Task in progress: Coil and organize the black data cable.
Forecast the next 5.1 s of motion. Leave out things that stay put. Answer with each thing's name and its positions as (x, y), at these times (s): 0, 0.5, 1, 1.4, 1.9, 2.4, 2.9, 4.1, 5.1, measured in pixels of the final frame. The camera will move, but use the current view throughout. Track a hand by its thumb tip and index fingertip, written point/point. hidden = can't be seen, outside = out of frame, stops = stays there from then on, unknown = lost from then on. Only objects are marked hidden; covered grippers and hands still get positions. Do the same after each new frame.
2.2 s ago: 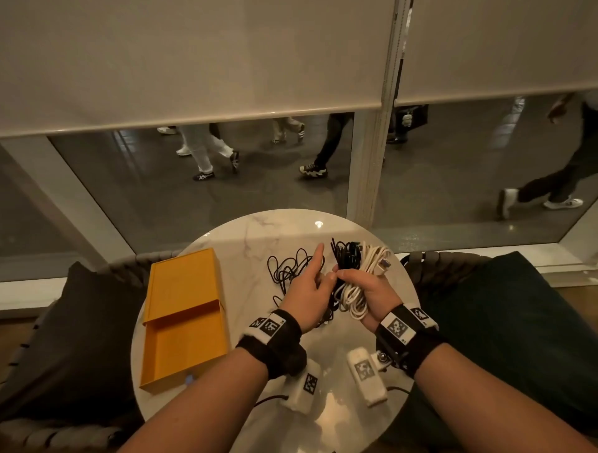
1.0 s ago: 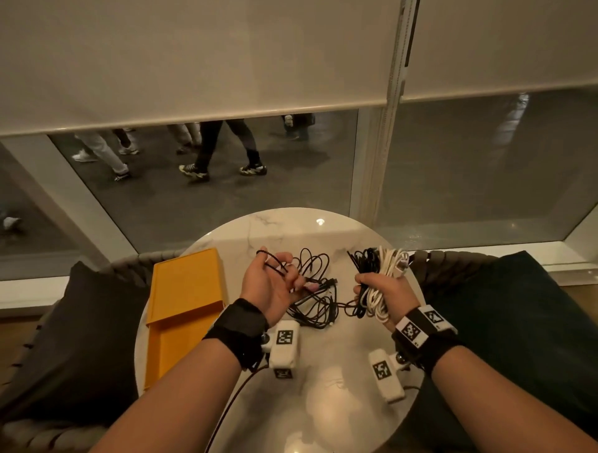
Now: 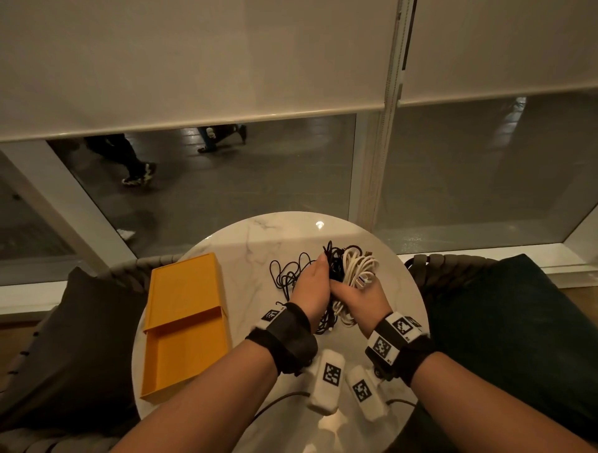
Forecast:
bundle of coiled black and white cables: (351, 274) (353, 275) (372, 277) (363, 286) (379, 288) (386, 304) (359, 311) (348, 280) (444, 236)
thin black data cable: (311, 310) (311, 310) (311, 310) (311, 310) (315, 308) (315, 315) (310, 320) (307, 323) (312, 311)
left hand: (323, 254)/(344, 261) (328, 260)/(340, 252) (347, 294)/(357, 315) (342, 304)/(346, 326) (317, 332)/(316, 328) (319, 346)/(313, 345) (296, 356)/(299, 357) (316, 343)/(318, 328) (286, 318)/(275, 322)
right hand: (325, 280)/(325, 259) (328, 282)/(327, 261) (349, 280)/(351, 283) (340, 291)/(339, 289) (363, 289)/(365, 292) (371, 307)/(373, 309) (344, 318)/(344, 314) (330, 285)/(329, 284) (423, 234)/(427, 233)

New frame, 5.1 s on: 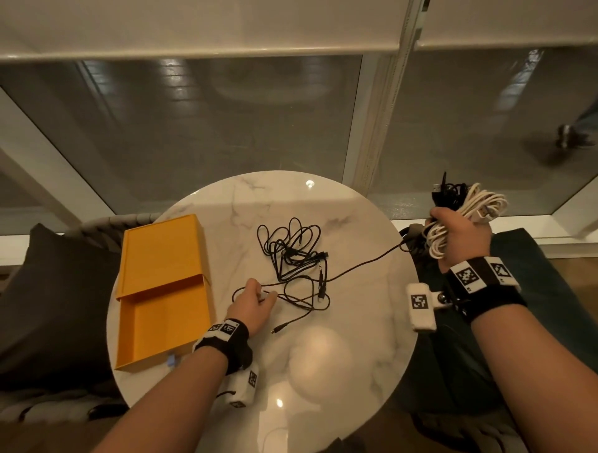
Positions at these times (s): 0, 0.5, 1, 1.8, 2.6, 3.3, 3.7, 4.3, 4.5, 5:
bundle of coiled black and white cables: (458, 211) (440, 222) (414, 247) (424, 271) (360, 250) (349, 252) (364, 245) (364, 249) (375, 249) (351, 241)
thin black data cable: (304, 292) (294, 300) (301, 305) (291, 292) (313, 261) (292, 266) (300, 300) (319, 324) (323, 326) (315, 328)
left hand: (273, 290)/(261, 293) (263, 297)/(264, 291) (284, 298)/(289, 290) (277, 247)/(279, 268) (301, 230)/(309, 244) (280, 222)/(294, 245) (289, 249)/(295, 274) (314, 244)/(312, 262) (292, 239)/(304, 245) (322, 247)/(322, 259)
right hand: (434, 207)/(438, 206) (413, 222)/(420, 219) (393, 252)/(400, 246) (407, 281)/(417, 272) (340, 259)/(341, 249) (327, 260)/(317, 257) (341, 252)/(347, 241) (347, 261)/(352, 252) (351, 258)/(351, 248) (329, 242)/(319, 242)

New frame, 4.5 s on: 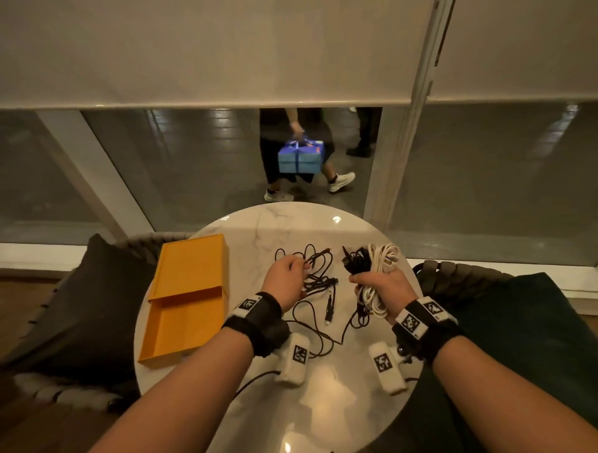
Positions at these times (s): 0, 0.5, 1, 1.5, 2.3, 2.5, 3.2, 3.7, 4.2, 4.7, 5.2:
bundle of coiled black and white cables: (372, 271) (349, 261) (340, 262) (352, 260) (454, 226) (456, 240) (434, 256) (430, 253) (442, 266) (448, 274) (444, 273)
thin black data cable: (320, 336) (310, 334) (302, 332) (306, 335) (266, 290) (258, 281) (245, 251) (234, 243) (244, 236) (251, 247) (262, 234)
left hand: (300, 257)/(310, 264) (324, 265)/(322, 275) (320, 264)/(321, 271) (327, 266)/(328, 283) (267, 251)/(265, 254) (254, 245)/(252, 248) (199, 218)/(206, 233) (178, 216)/(180, 218) (183, 186)/(194, 211) (188, 205)/(187, 211) (172, 169)/(179, 166)
right hand: (350, 277)/(351, 269) (328, 259)/(322, 261) (321, 262)/(315, 255) (329, 257)/(324, 257) (431, 221)/(434, 226) (427, 238)/(433, 244) (413, 260)/(423, 262) (408, 258)/(423, 257) (419, 269)/(434, 269) (430, 281)/(446, 281) (422, 281)/(441, 279)

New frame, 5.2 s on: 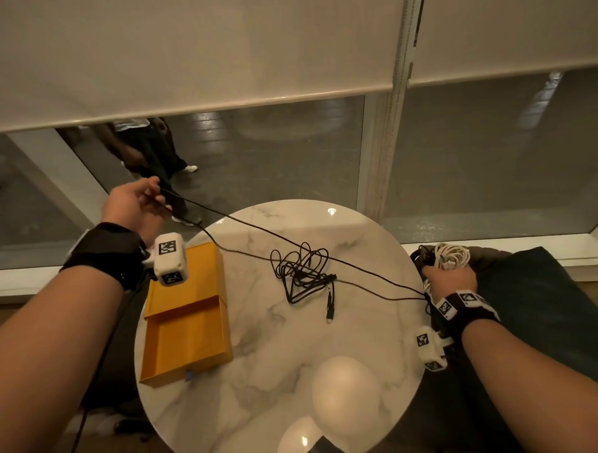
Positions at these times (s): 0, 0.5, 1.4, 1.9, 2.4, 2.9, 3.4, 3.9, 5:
bundle of coiled black and white cables: (442, 261) (441, 262) (374, 236) (360, 239) (371, 228) (421, 218) (389, 253) (372, 257) (361, 242)
thin black data cable: (252, 240) (257, 250) (334, 292) (325, 295) (315, 255) (315, 255) (309, 251) (300, 270) (336, 269)
left hand: (150, 183)/(156, 179) (150, 167)/(154, 174) (346, 238)/(354, 215) (338, 244)/(307, 210) (313, 256)/(313, 253) (264, 260)/(267, 262) (257, 216)/(275, 214) (264, 217)/(272, 217) (340, 240)/(335, 209)
right hand: (421, 270)/(440, 266) (423, 271)/(442, 267) (352, 239)/(349, 230) (337, 243)/(333, 234) (350, 221)/(345, 224) (401, 209)/(400, 213) (368, 253)/(372, 251) (352, 256)/(356, 243) (335, 242)/(335, 229)

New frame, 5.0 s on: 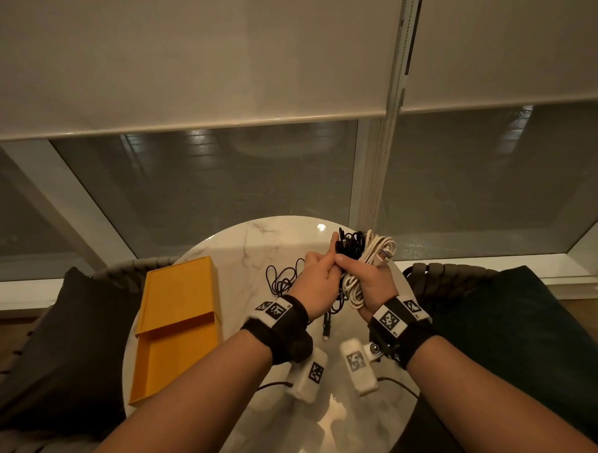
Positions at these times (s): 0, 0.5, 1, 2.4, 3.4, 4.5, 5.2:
bundle of coiled black and white cables: (362, 259) (389, 250) (376, 258) (343, 263) (363, 284) (384, 287) (387, 289)
thin black data cable: (337, 285) (335, 277) (331, 268) (322, 260) hidden hidden hidden
tangled black data cable: (284, 278) (284, 278) (284, 278) (284, 278) (284, 278) (322, 268) (331, 256)
left hand: (341, 256)/(336, 226) (325, 280)/(330, 286) (306, 250)/(321, 258) (355, 262)/(338, 249) (339, 287)/(341, 261) (319, 270)/(306, 268) (315, 252)/(318, 260)
right hand: (337, 258)/(336, 246) (369, 238)/(369, 242) (353, 254)/(354, 254) (325, 272)/(326, 256) (343, 293)/(339, 275) (368, 292)/(374, 279) (370, 293)/(380, 280)

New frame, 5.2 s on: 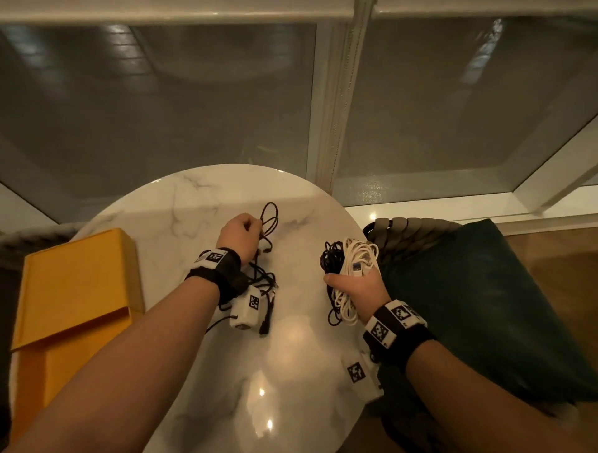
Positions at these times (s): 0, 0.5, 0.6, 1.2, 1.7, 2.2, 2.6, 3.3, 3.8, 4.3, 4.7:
bundle of coiled black and white cables: (347, 272) (315, 236) (304, 228) (268, 235) (296, 254) (349, 217) (416, 169) (326, 229) (339, 200) (420, 119) (359, 221)
tangled black data cable: (262, 262) (237, 264) (237, 276) (217, 316) (237, 317) (251, 339) (256, 335) (271, 336) (248, 346) (252, 332) (261, 311)
left hand: (257, 221)/(262, 230) (220, 208)/(231, 211) (227, 215)/(239, 218) (243, 241)/(255, 240) (260, 254)/(236, 215) (284, 269)/(292, 298) (253, 274)/(266, 290) (275, 223)/(271, 233) (256, 252)/(272, 286) (242, 258)/(243, 279) (218, 229)/(228, 230)
right hand: (325, 276)/(338, 260) (287, 247)/(297, 224) (278, 240)/(289, 221) (248, 263)/(258, 209) (265, 276)/(265, 243) (313, 235)/(304, 215) (370, 181)/(365, 162) (290, 243)/(283, 225) (299, 202)/(302, 195) (381, 123)/(366, 115) (325, 231)/(334, 218)

